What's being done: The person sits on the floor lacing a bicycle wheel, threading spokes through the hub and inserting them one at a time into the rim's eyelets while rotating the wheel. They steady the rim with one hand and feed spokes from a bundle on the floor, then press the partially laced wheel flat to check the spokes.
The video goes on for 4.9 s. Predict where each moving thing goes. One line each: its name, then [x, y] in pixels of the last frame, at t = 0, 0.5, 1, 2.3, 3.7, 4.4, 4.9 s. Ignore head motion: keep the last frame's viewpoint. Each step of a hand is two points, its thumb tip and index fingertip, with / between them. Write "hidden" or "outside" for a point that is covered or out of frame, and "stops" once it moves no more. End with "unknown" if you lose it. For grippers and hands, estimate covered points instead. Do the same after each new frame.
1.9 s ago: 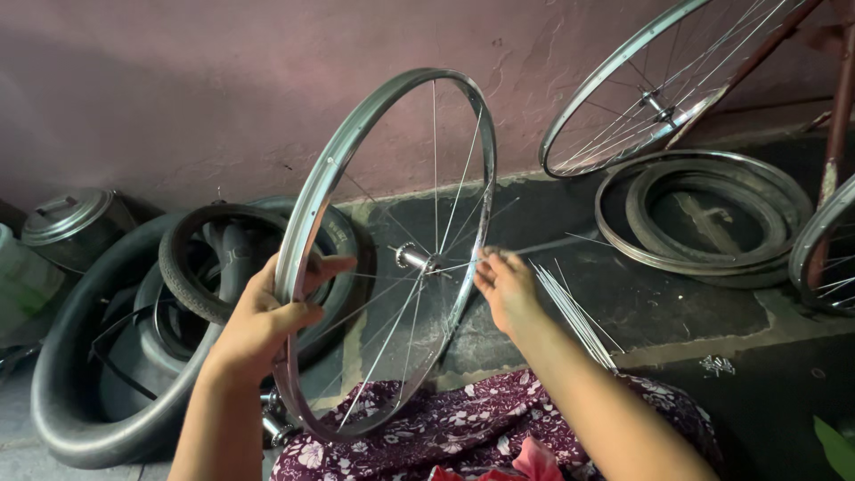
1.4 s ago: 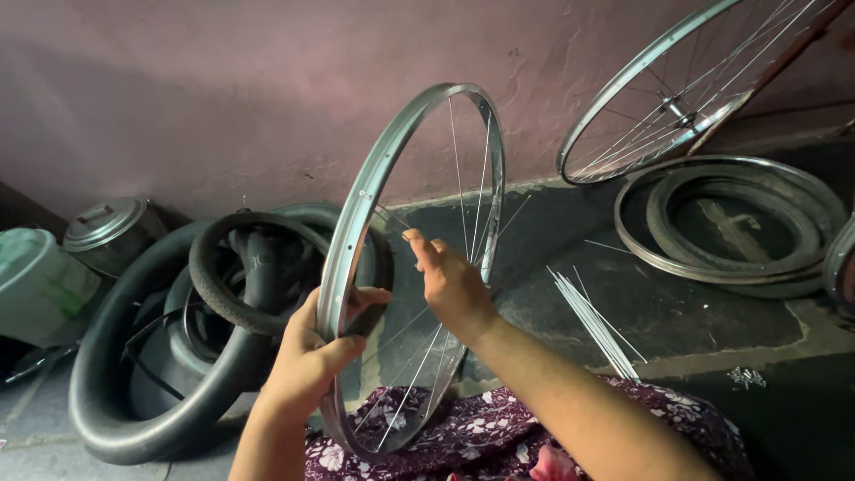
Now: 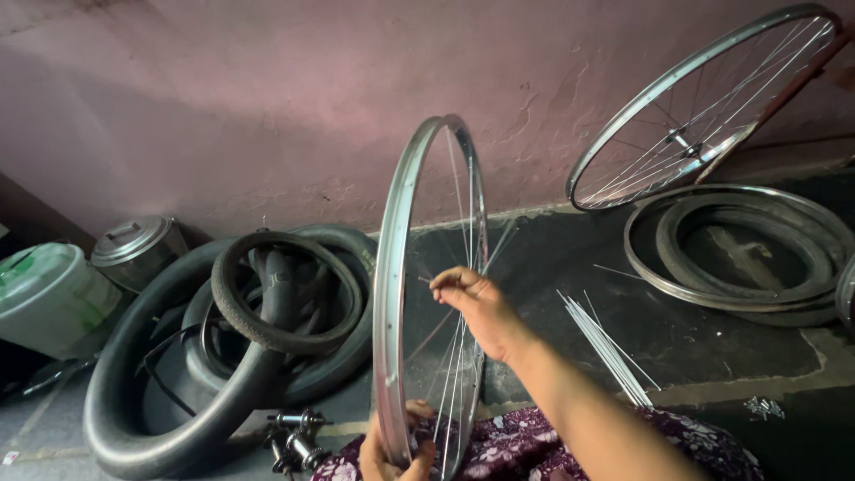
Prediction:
partially laced silver bicycle wheel: [430, 297] [434, 301] [414, 290] [473, 278] [502, 296] [500, 298] [495, 299]
left hand: [430, 442]/[416, 404] [397, 393]/[405, 341] [344, 377]/[343, 341] [430, 364]/[437, 319] [544, 331]/[555, 332] [533, 317]/[541, 314] [535, 316]/[547, 309]
right hand: [443, 291]/[435, 285] [438, 343]/[427, 327] [734, 398]/[739, 384] [604, 414]/[597, 411] outside [585, 342]/[587, 324] [554, 332]/[546, 313]

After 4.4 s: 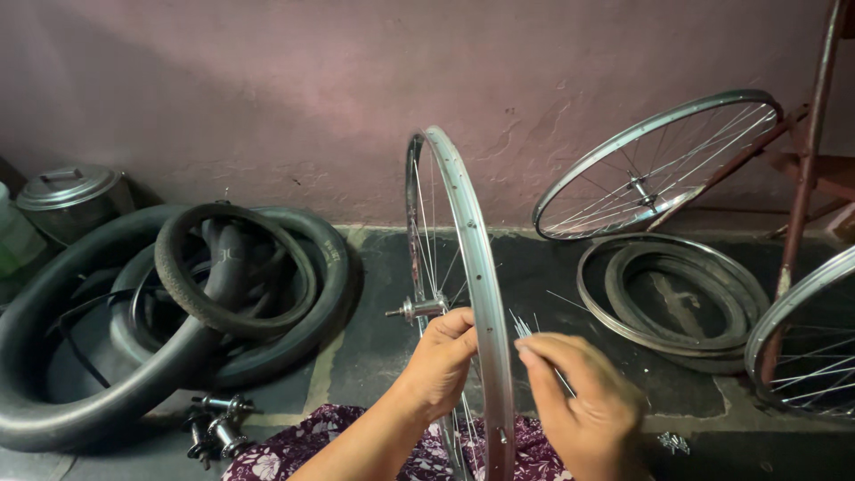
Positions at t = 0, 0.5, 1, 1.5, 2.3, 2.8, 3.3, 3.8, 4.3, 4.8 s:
right hand: [530, 356]/[535, 338] [503, 343]/[498, 323] [499, 335]/[499, 319] [496, 338]/[498, 319] [502, 332]/[505, 316] [496, 336]/[498, 318] [496, 332]/[496, 313] [505, 358]/[495, 328] [508, 363]/[498, 329] [508, 399]/[522, 355]

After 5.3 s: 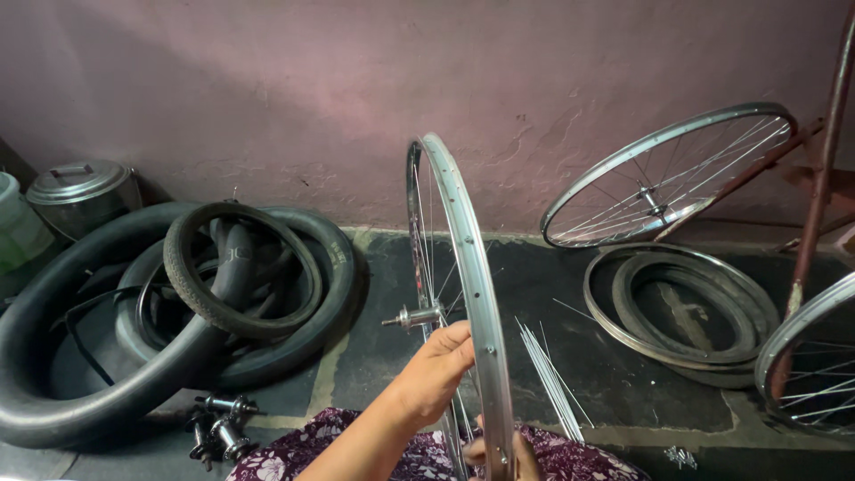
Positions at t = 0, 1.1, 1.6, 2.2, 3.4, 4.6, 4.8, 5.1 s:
partially laced silver bicycle wheel: [456, 311] [456, 311] [455, 311] [454, 311] [388, 280] [422, 291] [419, 291] [412, 295]
left hand: [482, 341]/[497, 348] [478, 348]/[493, 341] [482, 350]/[493, 342] [482, 337]/[500, 340] [283, 328]/[304, 254] [330, 359]/[357, 275] [327, 362]/[354, 280] [320, 368]/[347, 289]
right hand: [510, 443]/[492, 406] [510, 434]/[481, 408] [520, 425]/[477, 412] [471, 459]/[493, 409] [470, 307]/[462, 292] [439, 329]/[428, 307] [408, 320]/[397, 302] [394, 312]/[394, 297]

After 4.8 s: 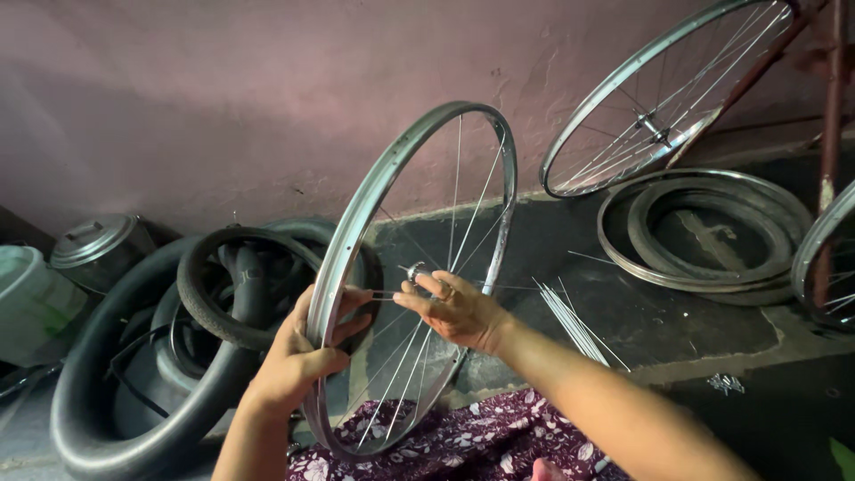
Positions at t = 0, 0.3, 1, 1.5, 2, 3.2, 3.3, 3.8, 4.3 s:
partially laced silver bicycle wheel: [414, 277] [409, 282] [402, 288] [414, 285] [424, 285] [404, 290] [390, 287] [385, 267] [416, 270]
left hand: [338, 364]/[349, 279] [333, 370]/[345, 289] [347, 384]/[350, 312] [367, 403]/[370, 334] [377, 430]/[376, 364] [339, 394]/[342, 338] [342, 403]/[338, 364] [322, 369]/[317, 338] [346, 362]/[359, 327]
right hand: [416, 305]/[400, 291] [400, 301]/[396, 287] [418, 290]/[383, 255] [430, 268]/[447, 273] [428, 277]/[435, 256] [472, 342]/[466, 318] [521, 355]/[513, 335] [720, 384]/[733, 376] [733, 382]/[742, 380]

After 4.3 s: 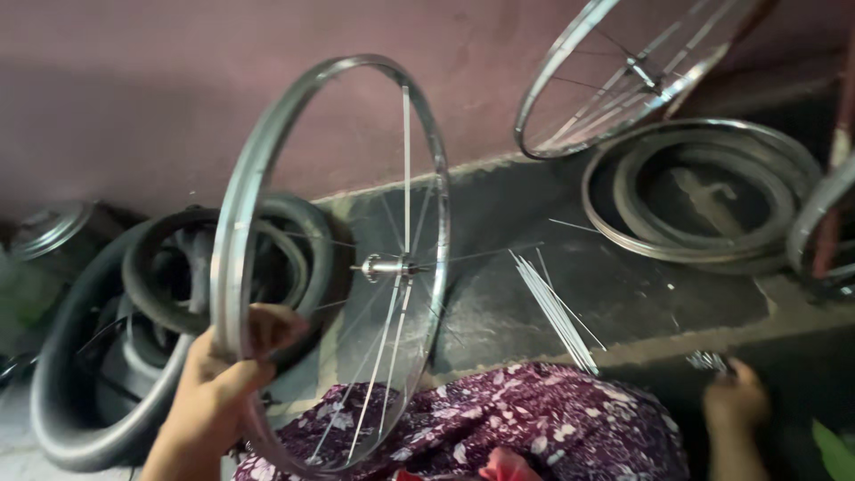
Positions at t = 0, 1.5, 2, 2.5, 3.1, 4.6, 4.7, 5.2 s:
partially laced silver bicycle wheel: [345, 266] [405, 284] [384, 296] [370, 303] [368, 302] [367, 301] [363, 303] [359, 304]
left hand: [258, 376]/[279, 333] [429, 357]/[446, 361] [428, 343]/[440, 348] [423, 331]/[437, 330] [429, 328]/[444, 325] [432, 324]/[445, 321] [426, 333]/[441, 323] [417, 339]/[441, 331]
right hand: [714, 358]/[724, 355] [461, 453]/[461, 436] [519, 442]/[505, 428] [427, 360]/[421, 347] [418, 354]/[409, 343] [412, 362]/[400, 341] [408, 367]/[402, 354] [433, 380]/[401, 357]

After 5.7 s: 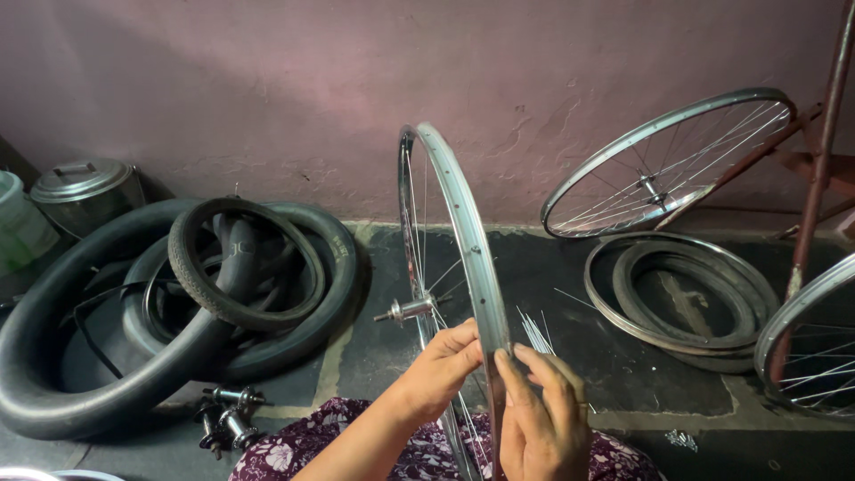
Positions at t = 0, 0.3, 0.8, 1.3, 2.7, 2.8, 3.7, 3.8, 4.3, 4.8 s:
partially laced silver bicycle wheel: [449, 303] [446, 304] [447, 304] [447, 304] [440, 296] [426, 289] [402, 263] [402, 262] [418, 262] [417, 267]
left hand: [489, 346]/[505, 348] [482, 354]/[495, 347] [482, 348]/[498, 352] [483, 348]/[498, 355] [427, 338]/[446, 302] [455, 363]/[430, 298] [299, 302]/[312, 263] [293, 305]/[315, 263] [325, 288]/[347, 249] [338, 304]/[360, 261]
right hand: [512, 392]/[503, 356] [506, 429]/[530, 390] [512, 443]/[528, 403] [510, 442]/[525, 404] [474, 414]/[496, 370] [435, 451]/[450, 376] [521, 297]/[523, 283] [507, 310]/[507, 304] [433, 327]/[427, 298] [441, 294]/[438, 280]

